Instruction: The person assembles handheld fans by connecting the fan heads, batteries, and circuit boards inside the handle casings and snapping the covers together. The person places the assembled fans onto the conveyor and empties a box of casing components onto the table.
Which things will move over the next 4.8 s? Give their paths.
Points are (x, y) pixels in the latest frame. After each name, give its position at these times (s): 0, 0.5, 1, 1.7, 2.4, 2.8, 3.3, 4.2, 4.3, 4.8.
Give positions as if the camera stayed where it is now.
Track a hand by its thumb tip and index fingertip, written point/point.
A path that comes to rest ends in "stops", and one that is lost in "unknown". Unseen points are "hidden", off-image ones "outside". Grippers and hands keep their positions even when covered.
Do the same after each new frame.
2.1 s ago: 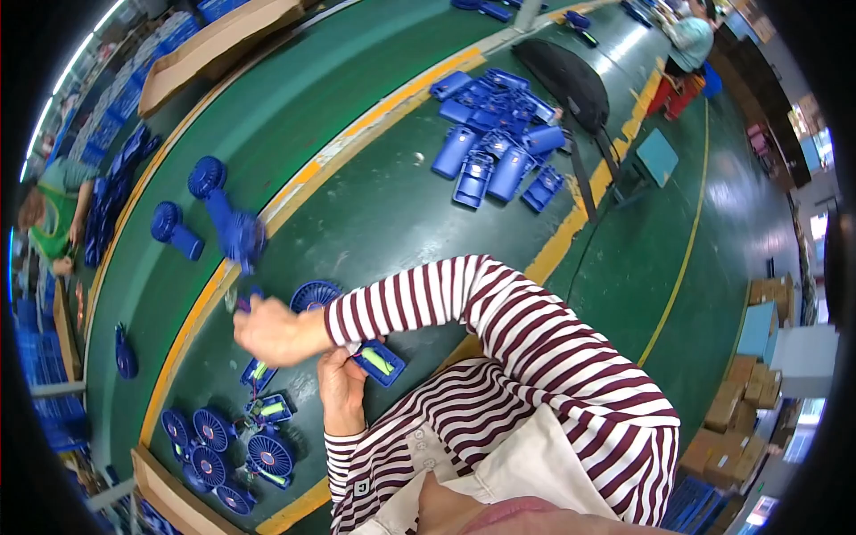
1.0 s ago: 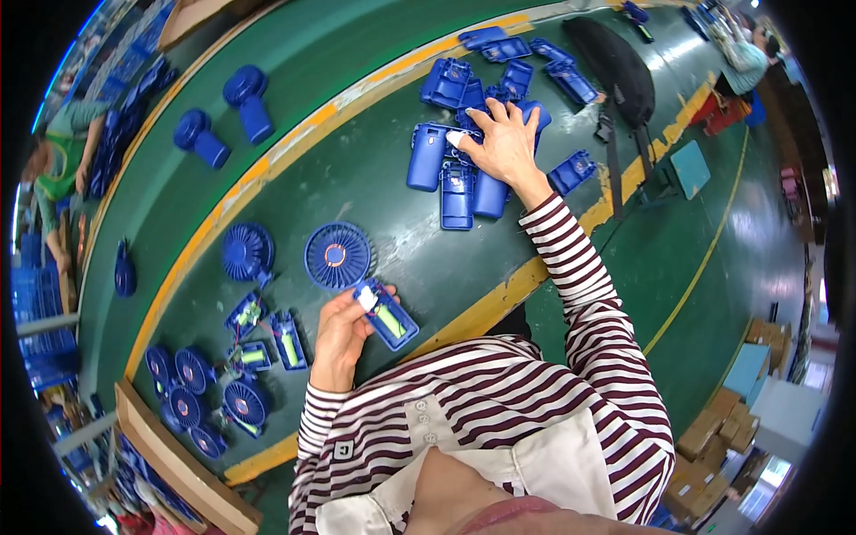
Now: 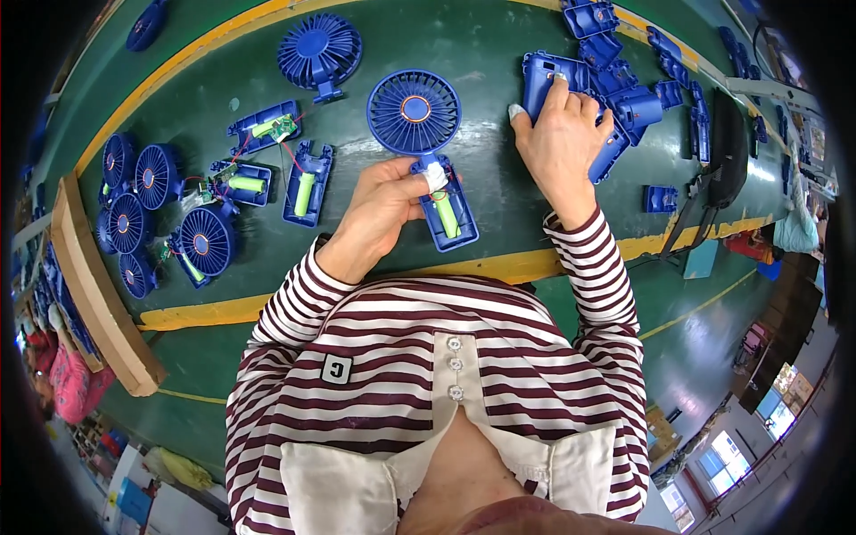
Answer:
blue handheld fan with green battery: (427, 154) (439, 159) (444, 153) (445, 152) (426, 142) (423, 147) (439, 117) outside stops
blue handle cover: (539, 86) (533, 140) (460, 200) (460, 206) (448, 200) (448, 201) (480, 154) outside stops
round blue fan head: (146, 27) (146, 27) (146, 27) (146, 27) (146, 27) (146, 27) (146, 27) (146, 27) outside hidden
left hand: (434, 174)/(446, 167) (440, 175)/(454, 170) (426, 148)/(452, 159) (443, 166)/(457, 162) (436, 161)/(449, 151) (451, 181)/(459, 160) (422, 176)/(419, 139) (404, 202)/(409, 156) (396, 189)/(391, 141) (317, 154)/(296, 119)
right hand: (525, 113)/(560, 81) (519, 173)/(554, 128) (464, 228)/(475, 173) (460, 229)/(470, 177) (438, 204)/(443, 191) (446, 208)/(446, 185) (477, 168)/(474, 148) outside outside outside

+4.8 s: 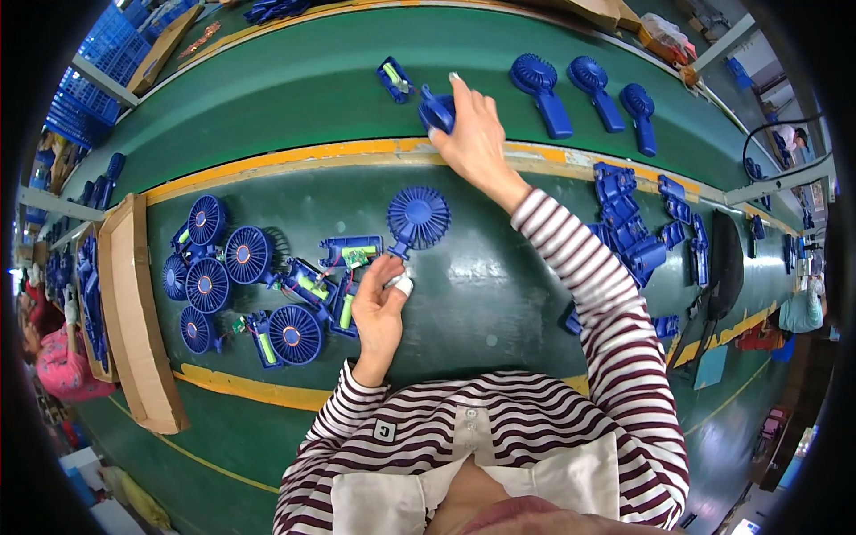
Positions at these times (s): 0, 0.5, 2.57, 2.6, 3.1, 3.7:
round blue fan head: (439, 115) (534, 323) (571, 292) (570, 290) (547, 290) (503, 245)
blue handle casing with green battery: (395, 79) (565, 249) (516, 339) (515, 339) (504, 344) (490, 323)
left hand: (401, 288)/(387, 254) (458, 264)/(475, 243) (522, 330)/(526, 313) (521, 331)/(527, 313) (521, 315)/(523, 318) (489, 268)/(495, 280)
right hand: (442, 131)/(459, 81) (535, 347)/(547, 306) (556, 241)/(547, 231) (551, 240)/(543, 231) (532, 242)/(522, 242) (512, 330)/(518, 308)

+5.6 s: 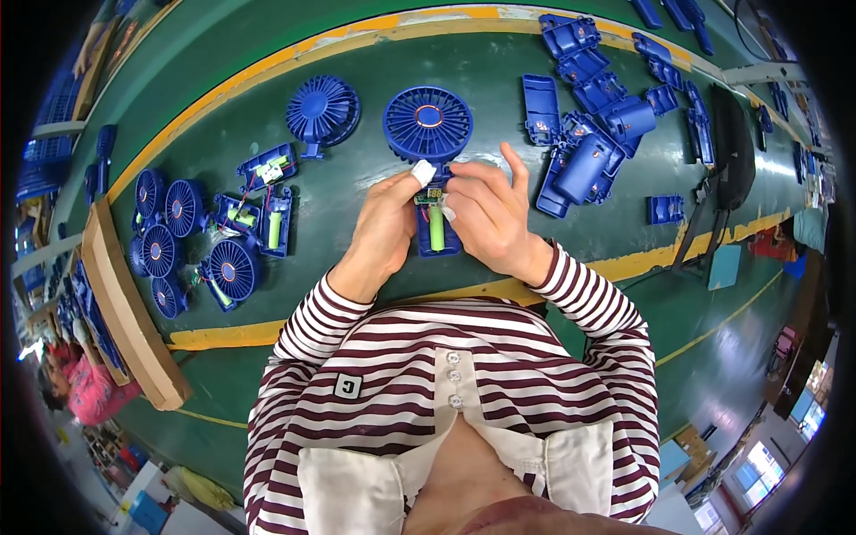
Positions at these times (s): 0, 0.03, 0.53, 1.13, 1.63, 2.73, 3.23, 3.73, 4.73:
round blue fan head: (428, 124) (429, 125) (428, 127) (428, 128) (431, 136) (427, 134) (408, 127) (408, 125) (381, 111)
blue handle casing with green battery: (436, 221) (436, 221) (436, 216) (441, 219) (446, 229) (446, 229) (434, 214) (430, 216) (433, 193)
left hand: (424, 170)/(439, 171) (424, 171)/(438, 172) (412, 157)/(449, 161) (418, 161)/(448, 164) (437, 190)/(451, 194) (441, 194)/(452, 187) (430, 189)/(437, 178) (426, 187)/(433, 176) (421, 164)/(430, 153)
right hand: (453, 209)/(455, 201) (454, 207)/(455, 199) (469, 172)/(462, 167) (474, 186)/(459, 171) (476, 202)/(456, 188) (467, 200)/(462, 189) (479, 198)/(464, 161) (480, 214)/(460, 180) (435, 246)/(455, 166)

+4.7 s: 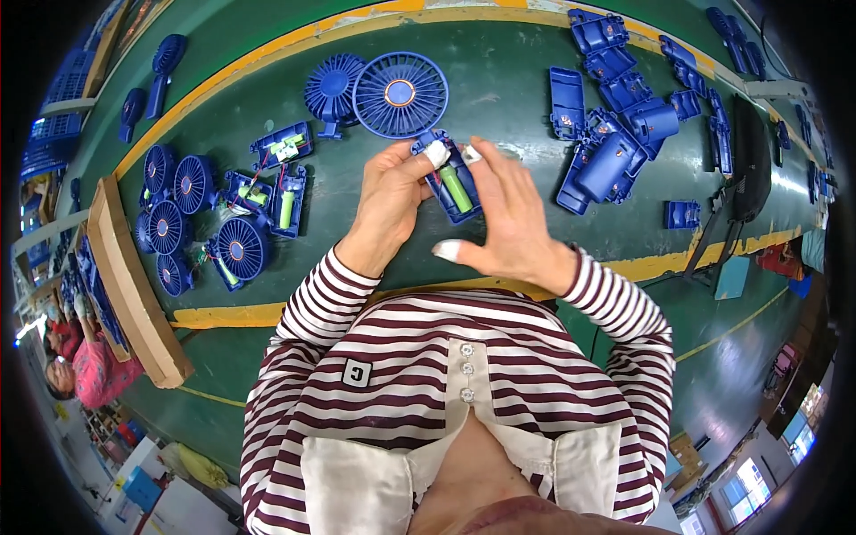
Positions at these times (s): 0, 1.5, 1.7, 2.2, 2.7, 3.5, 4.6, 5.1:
round blue fan head: (400, 95) (425, 126) (428, 125) (426, 123) (424, 124) (415, 115) (427, 99) outside
blue handle casing with green battery: (451, 181) (465, 212) (468, 212) (461, 212) (465, 207) (462, 199) (478, 181) outside
blue handle cover: (567, 103) (517, 169) (518, 173) (461, 208) (467, 203) (462, 196) (479, 178) outside
left hand: (439, 151)/(449, 140) (451, 180)/(461, 174) (450, 175)/(463, 171) (419, 149)/(454, 162) (458, 179)/(469, 172) (444, 167)/(458, 160) (466, 174)/(469, 147) (445, 225)/(460, 202)
right hand: (450, 235)/(475, 154) (529, 190)/(547, 153) (527, 197)/(540, 155) (468, 236)/(476, 184) (465, 232)/(478, 179) (460, 217)/(480, 178) (470, 195)/(469, 179) outside

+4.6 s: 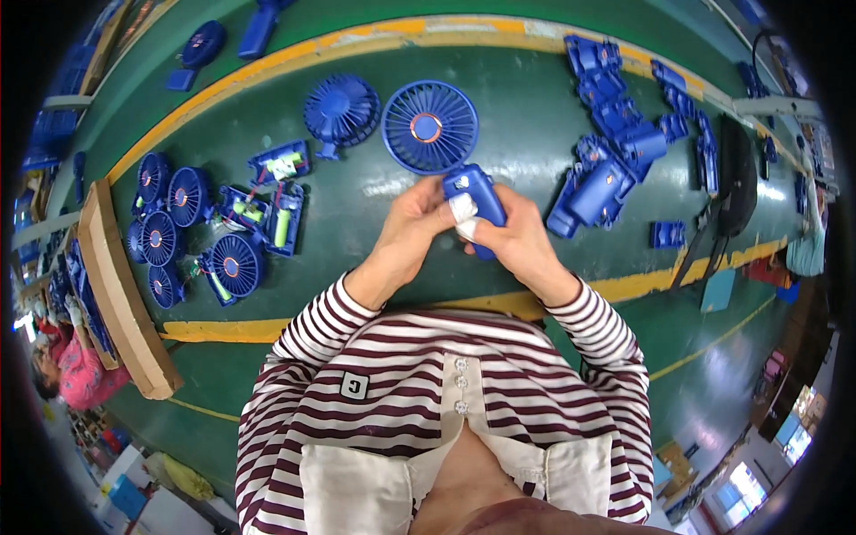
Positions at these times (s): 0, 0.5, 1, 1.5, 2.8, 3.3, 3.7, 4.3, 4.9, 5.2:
round blue fan head: (429, 127) outside outside outside hidden hidden hidden hidden hidden hidden
blue handle casing with green battery: (475, 207) outside (549, 1) (549, 1) (549, 1) hidden hidden hidden hidden hidden
blue handle cover: (476, 205) outside (549, 1) (549, 1) (549, 1) hidden hidden hidden hidden hidden
round blue fan head: (202, 44) (202, 44) (202, 44) (253, 18) (463, 166) (607, 148) (629, 143) (527, 164) (480, 148) (480, 150)
blue handle casing with green battery: (181, 79) (181, 79) (181, 79) (211, 59) hidden (513, 219) (507, 204) (450, 219) (440, 230) (444, 231)
left hand: (464, 202)/(467, 174) (442, 250)/(456, 227) (393, 177)/(412, 162) (277, 31)/(244, 7) (393, 170)/(439, 149) (491, 227)/(519, 179) (498, 217)/(493, 193) (462, 207)/(463, 184) (443, 213)/(466, 191) (465, 201)/(463, 191)
right hand: (467, 222)/(466, 205) outside (419, 52)/(428, 6) (497, 242)/(507, 211) (439, 205)/(476, 144) (606, 161)/(582, 137) (623, 146)/(574, 121) (566, 167)/(515, 150) (502, 165)/(496, 139) (492, 163)/(484, 144)

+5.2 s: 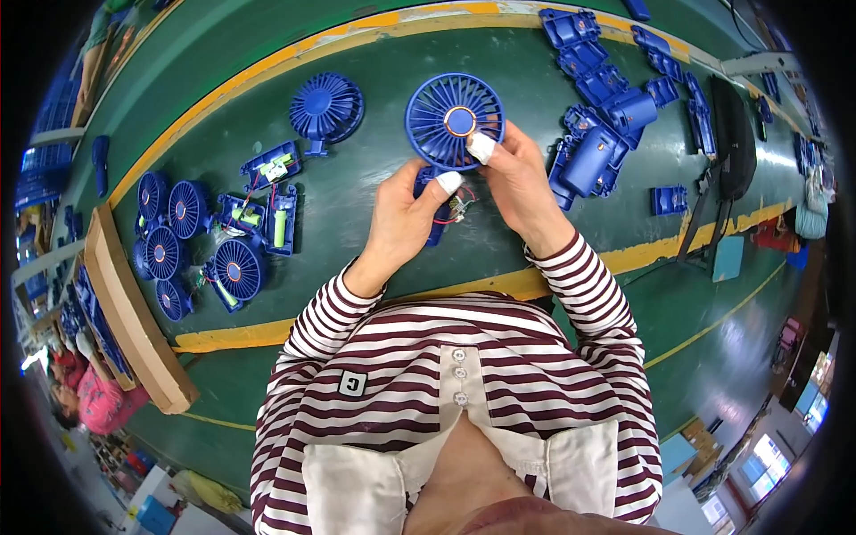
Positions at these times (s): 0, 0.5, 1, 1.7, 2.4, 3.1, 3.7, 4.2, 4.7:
round blue fan head: (455, 122) (456, 125) (483, 138) (431, 93) (438, 117) (435, 119) (440, 123) (445, 125) (448, 127)
blue handle casing with green battery: (433, 211) (430, 215) (439, 227) (444, 195) (453, 206) (454, 211) (457, 216) stops
left hand: (452, 180)/(451, 171) (448, 176)/(447, 180) (446, 213)/(472, 199) (421, 145)/(447, 145) (427, 151)/(451, 156) (432, 151)/(449, 162) (456, 175)/(466, 180) (454, 186)/(460, 188) (451, 179)/(463, 178)
right hand: (474, 138)/(465, 121) (481, 209)/(478, 199) (499, 210)/(496, 198) (464, 190)/(464, 178) (481, 170)/(472, 155) (484, 179)/(470, 161) (484, 195)/(472, 176) (480, 196)/(472, 185) (481, 188)/(482, 188)

